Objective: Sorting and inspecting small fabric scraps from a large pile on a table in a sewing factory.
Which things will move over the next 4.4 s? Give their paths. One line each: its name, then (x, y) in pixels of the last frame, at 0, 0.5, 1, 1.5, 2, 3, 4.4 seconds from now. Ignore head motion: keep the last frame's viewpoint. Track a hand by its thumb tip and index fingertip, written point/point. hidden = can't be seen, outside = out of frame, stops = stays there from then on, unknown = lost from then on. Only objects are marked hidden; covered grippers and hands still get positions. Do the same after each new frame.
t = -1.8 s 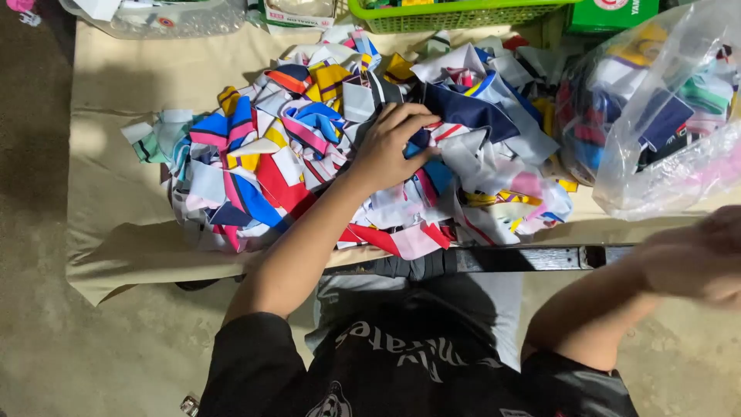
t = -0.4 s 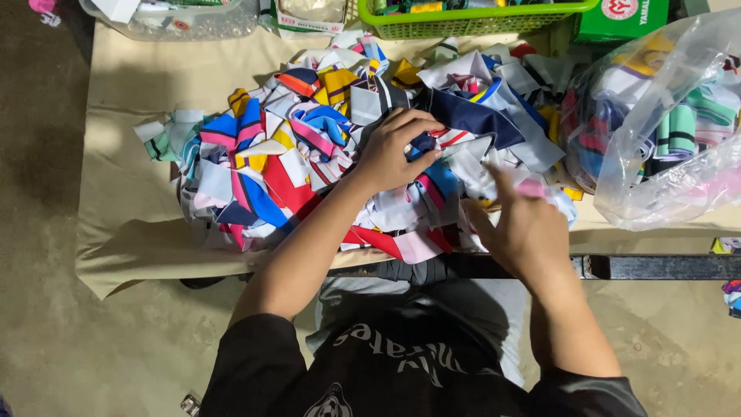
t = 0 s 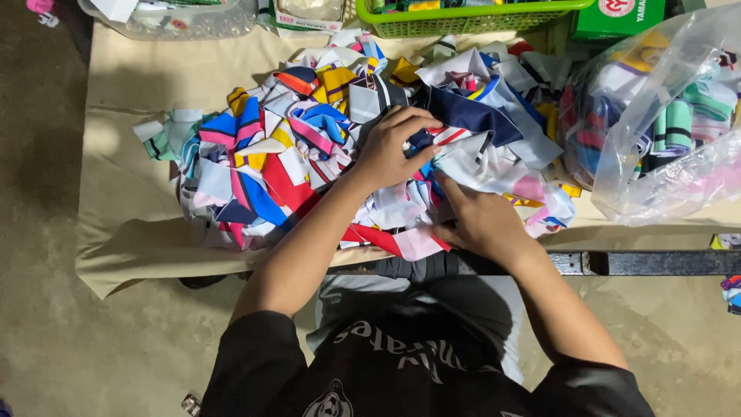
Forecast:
black fabric strip with white stripes: (386, 94) (386, 94) (386, 94) hidden hidden (398, 103) (400, 136)
left hand: (440, 147)/(444, 129) (442, 166)/(435, 125) (438, 153)/(428, 129) (399, 127)/(400, 102) (379, 101)/(371, 80) (405, 115)/(403, 113) (402, 129)/(397, 132)
right hand: (435, 226)/(439, 179) (480, 143)/(500, 125) (478, 128)/(457, 119) (427, 125)/(440, 78) (461, 103)/(453, 96) (441, 112)/(452, 90) (407, 150)/(415, 105)

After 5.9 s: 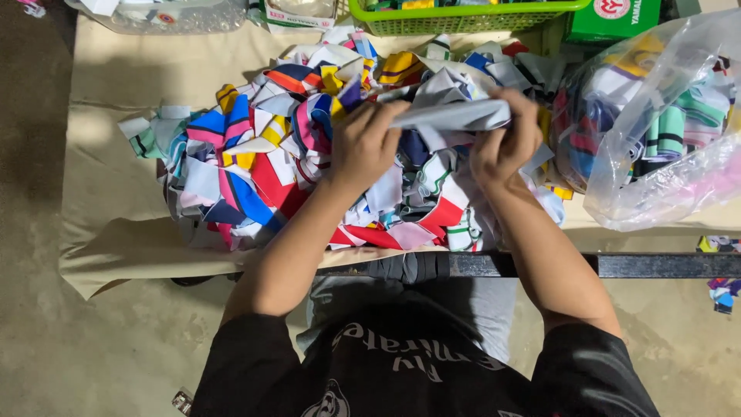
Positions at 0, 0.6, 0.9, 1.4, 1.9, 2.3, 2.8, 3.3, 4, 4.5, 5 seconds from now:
black fabric strip with white stripes: (449, 116) (451, 136) (436, 145) (446, 123) (453, 147) (424, 134) (446, 136) (466, 135) (420, 161) (406, 167) (405, 169)
left hand: (400, 115)/(411, 109) (428, 151)/(426, 117) (437, 149)/(432, 131) (420, 139)/(411, 146) (444, 182)/(439, 146) (416, 139)/(408, 143) (432, 149)/(429, 165) (457, 179)/(458, 166) (427, 139)/(430, 154) (393, 121)/(405, 134) (396, 125)/(414, 124)
right hand: (505, 115)/(490, 94) (449, 126)/(448, 109) (425, 153)/(441, 121) (480, 94)/(486, 86) (455, 101)/(466, 109) (422, 124)/(431, 117) (444, 103)/(462, 83) (478, 102)/(489, 73) (467, 157)/(451, 95) (464, 180)/(462, 149) (458, 132)/(467, 107)

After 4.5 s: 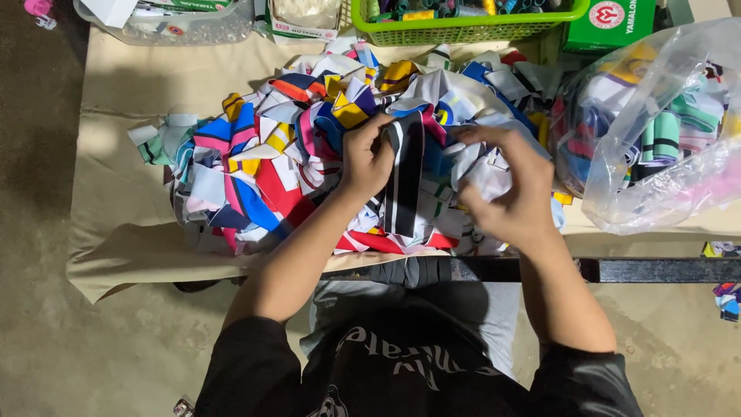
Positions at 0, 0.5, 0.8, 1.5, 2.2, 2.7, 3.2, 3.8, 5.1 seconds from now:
black fabric strip with white stripes: (404, 171) (404, 173) (400, 167) (423, 153) (405, 157) (384, 145) (358, 107) (398, 141) (393, 109)
left hand: (391, 126)/(403, 139) (394, 130)/(411, 130) (375, 125)/(396, 117) unknown
right hand: (460, 182)/(457, 152) (454, 136)/(462, 112) (390, 153)/(384, 141) (421, 131)/(426, 156) (405, 158)/(407, 159) (409, 128)/(406, 79) (400, 149)/(392, 156) (409, 143)/(411, 151) (437, 98)/(437, 107)

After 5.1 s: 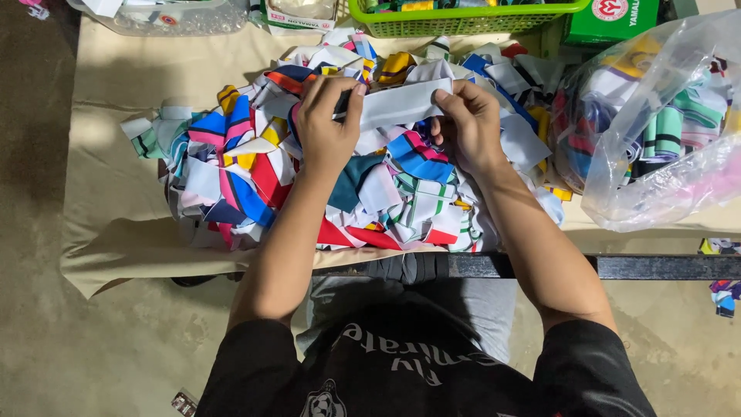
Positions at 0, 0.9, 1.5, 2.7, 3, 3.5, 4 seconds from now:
black fabric strip with white stripes: (391, 105) (384, 127) (392, 118) (391, 130) (396, 114) (388, 109) (380, 109)
left hand: (361, 89)/(357, 90) (409, 119)/(394, 127) (400, 117)/(395, 122) (415, 135)/(406, 130) (417, 131)/(415, 109) outside/(73, 9) (151, 77)/(152, 71)
right hand: (436, 94)/(436, 103) (404, 133)/(400, 128) (419, 110)/(417, 109) (418, 117)/(412, 118) (445, 99)/(437, 102) (446, 94)/(446, 104) (442, 100)/(442, 110)

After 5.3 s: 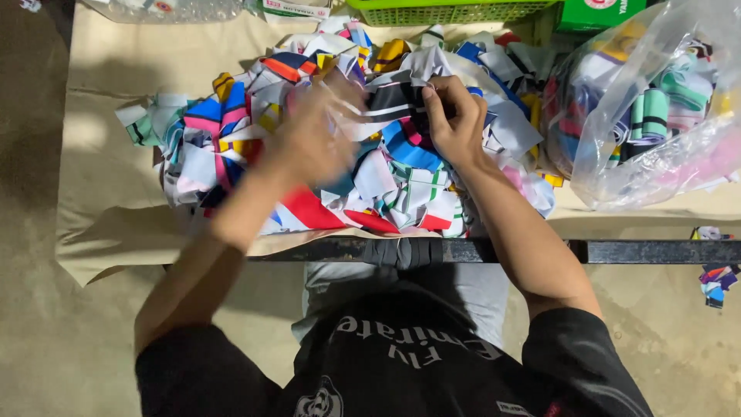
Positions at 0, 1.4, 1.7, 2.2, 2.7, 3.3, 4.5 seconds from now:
black fabric strip with white stripes: (382, 102) (421, 96) (450, 92) (401, 144) (416, 119) (416, 117) (384, 77)
left hand: (330, 134)/(330, 115) (382, 116)/(373, 120) (370, 114)/(361, 119) (396, 136)/(394, 133) (377, 119)/(375, 124) (388, 128)/(368, 139) (294, 65)/(302, 68)
right hand: (427, 91)/(425, 94) (480, 61)/(464, 65) (545, 56)/(526, 62) (419, 142)/(413, 138) (473, 105)/(458, 104) (494, 86)/(477, 80) (472, 74)/(468, 75)

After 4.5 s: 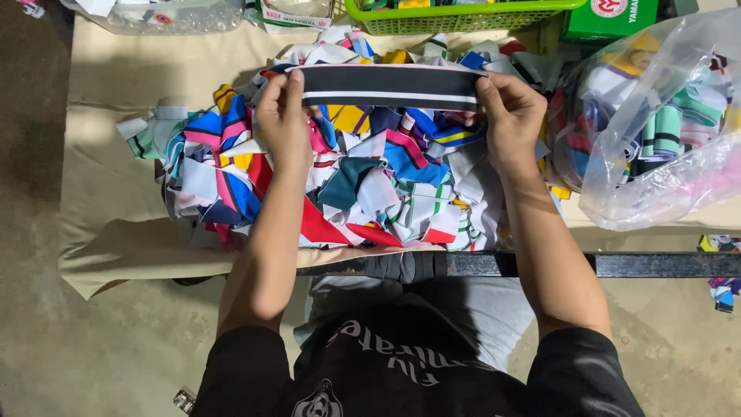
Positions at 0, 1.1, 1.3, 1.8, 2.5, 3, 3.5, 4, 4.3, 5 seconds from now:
black fabric strip with white stripes: (389, 87) (405, 118) (405, 117) (400, 115) (436, 139) (410, 123) (401, 126) (403, 122) (409, 121) (412, 144)
left hand: (297, 75)/(305, 78) (406, 126)/(406, 124) (404, 128)/(406, 125) (400, 130)/(403, 128) (427, 143)/(439, 139) (376, 114)/(385, 100) (379, 117)/(395, 113) (377, 115)/(394, 104) (374, 113)/(387, 106) (398, 134)/(408, 145)
right hand: (481, 82)/(476, 84) (421, 122)/(423, 119) (427, 116)/(429, 116) (410, 133)/(407, 131) (422, 144)/(424, 143) (440, 126)/(430, 102) (432, 124)/(414, 107) (431, 119)/(421, 111) (441, 114)/(435, 111) (411, 134)/(417, 126)

